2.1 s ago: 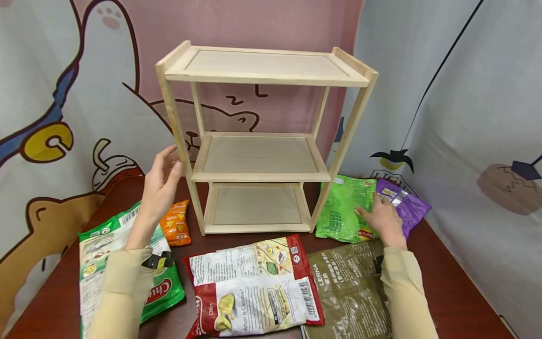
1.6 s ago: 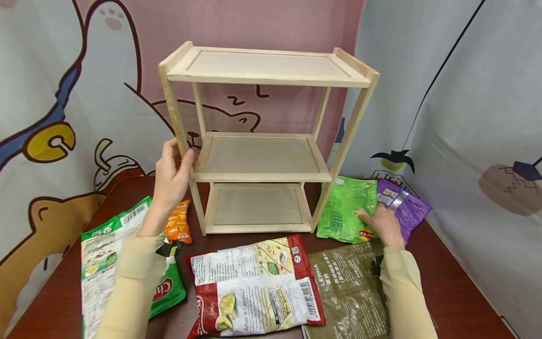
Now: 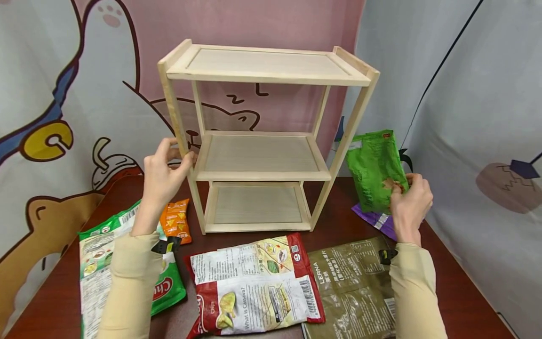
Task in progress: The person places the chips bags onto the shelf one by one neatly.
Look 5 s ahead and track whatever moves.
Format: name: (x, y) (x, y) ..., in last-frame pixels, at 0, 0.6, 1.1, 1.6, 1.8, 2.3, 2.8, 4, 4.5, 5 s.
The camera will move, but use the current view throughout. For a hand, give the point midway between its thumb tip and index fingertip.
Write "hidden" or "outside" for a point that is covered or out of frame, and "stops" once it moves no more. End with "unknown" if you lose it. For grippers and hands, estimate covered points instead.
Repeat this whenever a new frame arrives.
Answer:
light green Lay's chips bag: (376, 171) (371, 173) (347, 200) (355, 214) (357, 218) (361, 223) (363, 226) (421, 155) hidden hidden
right hand: (410, 180) (404, 186) (382, 213) unknown

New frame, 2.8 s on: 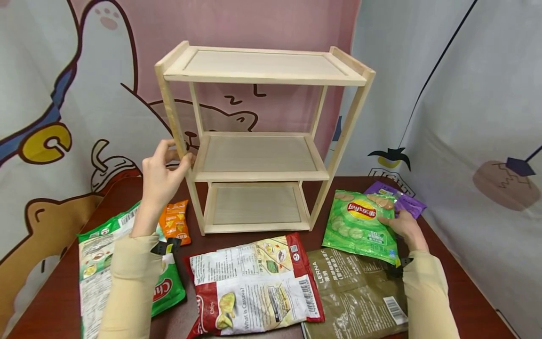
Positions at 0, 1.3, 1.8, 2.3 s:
light green Lay's chips bag: (362, 225) (418, 154) hidden hidden
right hand: (395, 217) (468, 126) unknown

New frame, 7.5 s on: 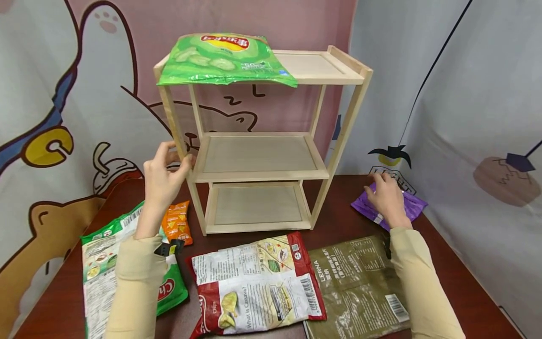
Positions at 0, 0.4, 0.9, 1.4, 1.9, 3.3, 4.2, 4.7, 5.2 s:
purple Krax chips bag: (389, 206) (388, 203) (384, 201) (376, 203) (371, 202) (366, 210) (360, 216) (363, 216) (350, 210)
right hand: (376, 181) (376, 208) (379, 209) (378, 204) (378, 197) (389, 195) (362, 206) (346, 231) (352, 226)

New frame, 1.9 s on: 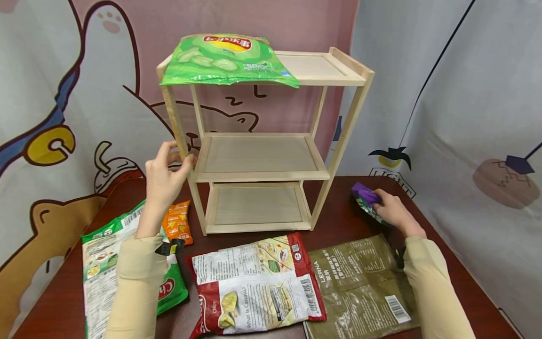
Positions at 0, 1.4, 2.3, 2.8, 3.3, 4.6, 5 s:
purple Krax chips bag: (371, 203) (366, 211) (360, 217) (363, 217) (350, 211) (354, 209) (365, 202)
right hand: (378, 199) (389, 196) (362, 207) (347, 232) (353, 227) (385, 214) (398, 197)

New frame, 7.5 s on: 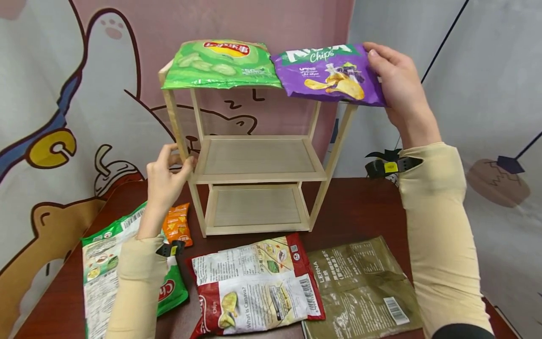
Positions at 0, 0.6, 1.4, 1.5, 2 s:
purple Krax chips bag: (329, 72) (321, 71) (315, 61) (314, 60) hidden
right hand: (372, 45) (330, 86) (329, 65) (328, 63) unknown

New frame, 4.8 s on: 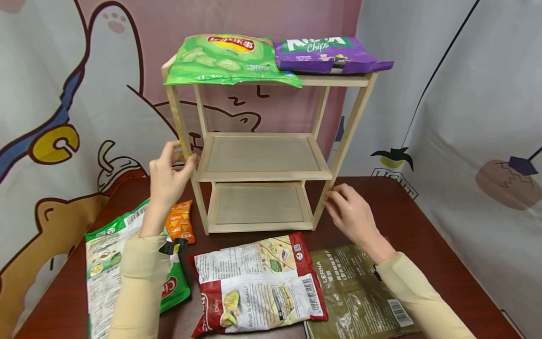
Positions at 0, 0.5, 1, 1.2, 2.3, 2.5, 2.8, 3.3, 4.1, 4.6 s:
olive brown Lerna bag: (363, 291) (363, 291) (363, 291) (363, 289) (390, 260) (396, 256) (399, 248) (408, 230) (418, 214) (408, 217)
right hand: (332, 200) (331, 248) (337, 261) (338, 260) (373, 226) (378, 221) (384, 216) (402, 201) (419, 190) (408, 199)

